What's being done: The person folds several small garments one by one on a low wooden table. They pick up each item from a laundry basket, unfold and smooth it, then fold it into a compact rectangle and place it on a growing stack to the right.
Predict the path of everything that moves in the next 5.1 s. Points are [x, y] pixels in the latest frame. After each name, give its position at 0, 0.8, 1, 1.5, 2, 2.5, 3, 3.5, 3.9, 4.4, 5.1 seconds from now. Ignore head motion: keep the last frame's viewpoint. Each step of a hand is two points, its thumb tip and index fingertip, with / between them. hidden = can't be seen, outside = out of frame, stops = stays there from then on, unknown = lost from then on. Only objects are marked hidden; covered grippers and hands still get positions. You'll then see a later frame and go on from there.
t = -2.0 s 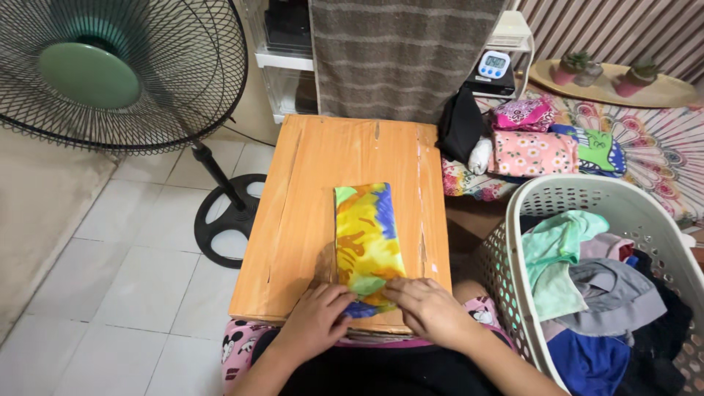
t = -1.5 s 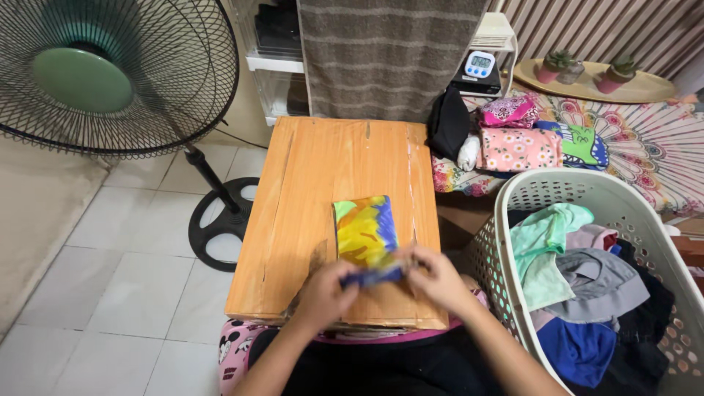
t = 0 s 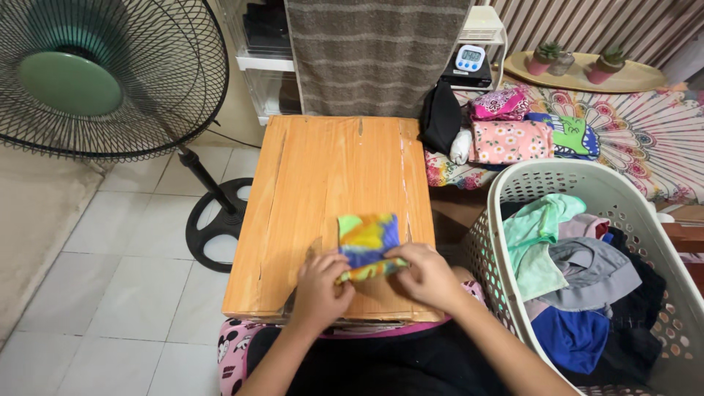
yellow and blue tie-dye garment: [370, 246] [377, 250] [387, 253] [452, 229] [512, 138] [511, 133] [522, 137] stops
green shorts with white hearts: [539, 221] [539, 221] [539, 221] [539, 221] [539, 221] [539, 221] [539, 221] [566, 223] [523, 185] [357, 216] [363, 215]
left hand: [346, 281]/[346, 268] [361, 240]/[342, 240] [372, 246]/[352, 250] [436, 209]/[426, 196] [505, 142]/[491, 111] [505, 144]/[504, 122] [517, 208]/[519, 192] [502, 238]/[499, 216] [496, 265]/[477, 215] [333, 252]/[316, 235] [363, 250]/[359, 244]
right hand: [401, 272]/[390, 256] [406, 235]/[409, 214] [408, 232]/[409, 215] [481, 221]/[453, 220] [544, 120]/[544, 105] [520, 136]/[533, 121] [559, 231]/[539, 209] [613, 184]/[604, 169] [591, 69]/[575, 60] [406, 233]/[399, 233] [372, 271]/[380, 260]

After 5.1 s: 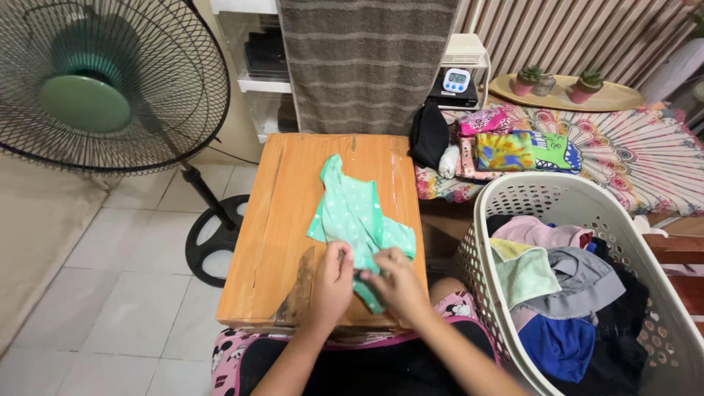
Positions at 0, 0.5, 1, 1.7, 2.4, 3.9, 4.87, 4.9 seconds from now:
green shorts with white hearts: [355, 222] [357, 229] [385, 265] [423, 255] [380, 271] [422, 220] [405, 223] [405, 223]
left hand: [355, 255]/[352, 250] [373, 254]/[362, 238] [329, 226]/[324, 229] [511, 326]/[506, 315] [364, 205]/[359, 195] [372, 247]/[377, 242] [288, 259]/[285, 242] [291, 261]/[287, 247]
right hand: [364, 276]/[372, 265] [371, 247]/[365, 242] [441, 217]/[435, 215] [399, 203]/[387, 199] [373, 236]/[361, 249] [510, 189]/[473, 166] [515, 192]/[508, 174] [517, 192]/[513, 170]

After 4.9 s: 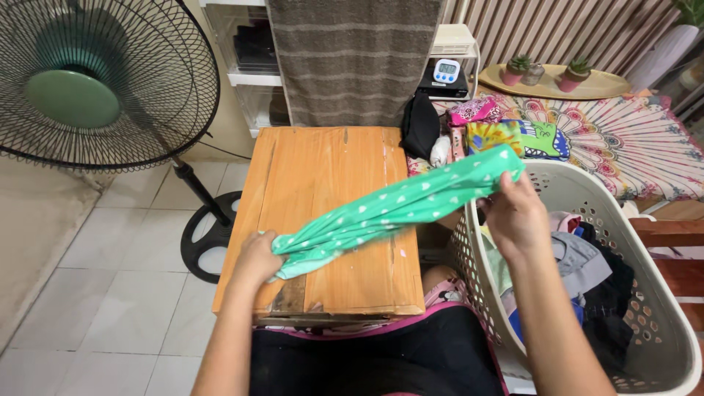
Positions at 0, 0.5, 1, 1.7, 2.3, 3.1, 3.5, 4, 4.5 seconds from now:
green shorts with white hearts: [394, 209] [374, 227] [338, 244] [379, 229] [378, 241] [426, 256] [404, 204] [388, 215] [377, 220]
left hand: [283, 252]/[278, 238] [270, 222]/[289, 212] [269, 216]/[279, 203] [446, 269]/[437, 258] [299, 216]/[300, 230] [352, 257]/[343, 242] [311, 170]/[310, 154] [315, 187]/[308, 179] [295, 164]/[294, 135]
right hand: [501, 173]/[497, 152] [478, 190]/[490, 172] [472, 211]/[470, 192] [356, 188]/[340, 184] [475, 202]/[482, 175] [490, 216]/[515, 220] [486, 214]/[511, 210] [478, 210]/[484, 192] [532, 180]/[529, 145]

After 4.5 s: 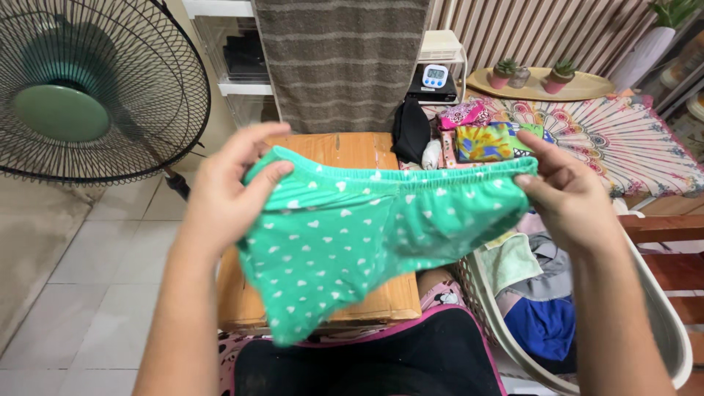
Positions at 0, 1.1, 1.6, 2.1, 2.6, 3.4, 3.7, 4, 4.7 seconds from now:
green shorts with white hearts: [368, 225] [381, 218] [337, 239] [339, 243] [347, 251] [339, 246] [336, 248] [353, 260] [363, 219]
left hand: [285, 173]/[282, 144] [277, 224]/[271, 217] [224, 252]/[212, 240] [298, 293]/[282, 297] [290, 295]/[293, 284] [278, 280]/[288, 284] [284, 272]/[296, 276] [266, 241]/[278, 241] [252, 205]/[262, 203]
right hand: [519, 182]/[515, 147] [396, 295]/[382, 283] [357, 326]/[346, 318] [430, 291]/[427, 273] [460, 315]/[452, 301] [381, 186]/[386, 197] [369, 214]/[384, 220] [412, 198]/[409, 208] [474, 185]/[473, 183]

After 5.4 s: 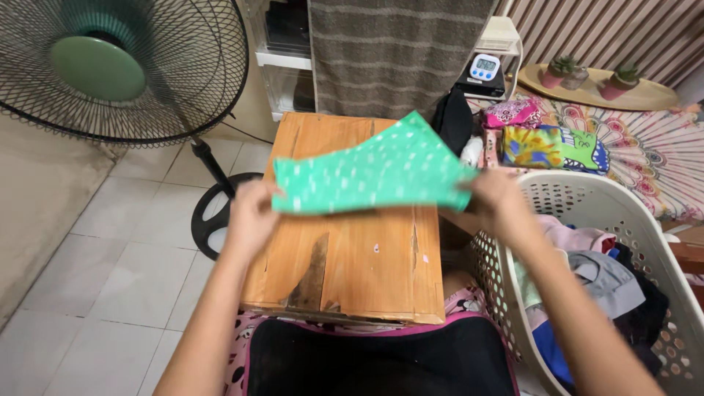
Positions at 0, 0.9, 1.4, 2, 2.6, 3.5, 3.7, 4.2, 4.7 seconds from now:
green shorts with white hearts: [376, 176] [362, 233] [368, 233] [373, 241] [362, 242] [378, 235] [395, 226] [386, 226] [402, 231]
left hand: [277, 205]/[281, 195] [281, 214]/[270, 220] [291, 248]/[282, 229] [307, 297]/[304, 286] [301, 269]/[295, 259] [312, 255]/[305, 258] [338, 236]/[338, 231] [357, 259]/[335, 236] [370, 255]/[356, 224]
right hand: [458, 212]/[460, 189] [446, 277]/[438, 267] [451, 276]/[443, 268] [481, 247]/[472, 237] [387, 220]/[386, 203] [306, 313]/[320, 246] [347, 254]/[366, 216] [386, 234]/[386, 214] [367, 282]/[365, 234]

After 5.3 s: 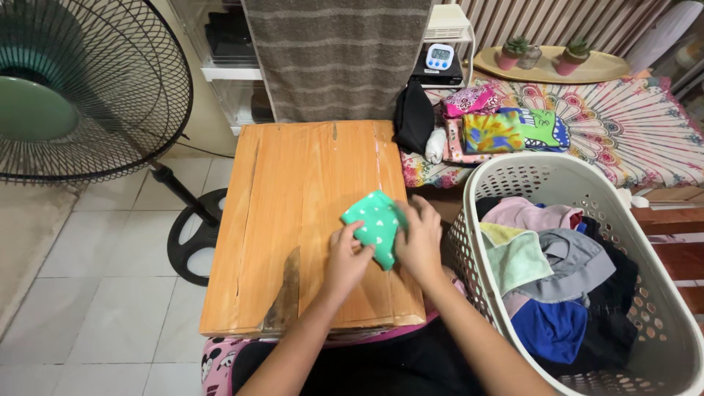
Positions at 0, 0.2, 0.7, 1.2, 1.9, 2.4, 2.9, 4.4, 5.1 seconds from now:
green shorts with white hearts: [374, 225] [366, 215] [387, 219] [451, 189] [493, 116] stops
pale green and yellow washcloth: [515, 255] [515, 255] [515, 255] [515, 255] [515, 255] [515, 255] [514, 254] [350, 256] [347, 255]
left hand: [372, 246]/[360, 222] [370, 249]/[356, 223] [404, 214]/[393, 207] [416, 160]/[418, 159] [439, 176]/[424, 167] [447, 181]/[440, 172] [466, 257]/[470, 247] [315, 301]/[329, 288] [311, 252]/[294, 234]
right hand: [402, 229]/[399, 202] [370, 233]/[368, 210] [406, 217]/[393, 205] [484, 180]/[494, 149] [513, 125]/[544, 94] [487, 142]/[496, 120] [532, 296]/[510, 257] [402, 285]/[398, 282] [383, 223]/[387, 199]

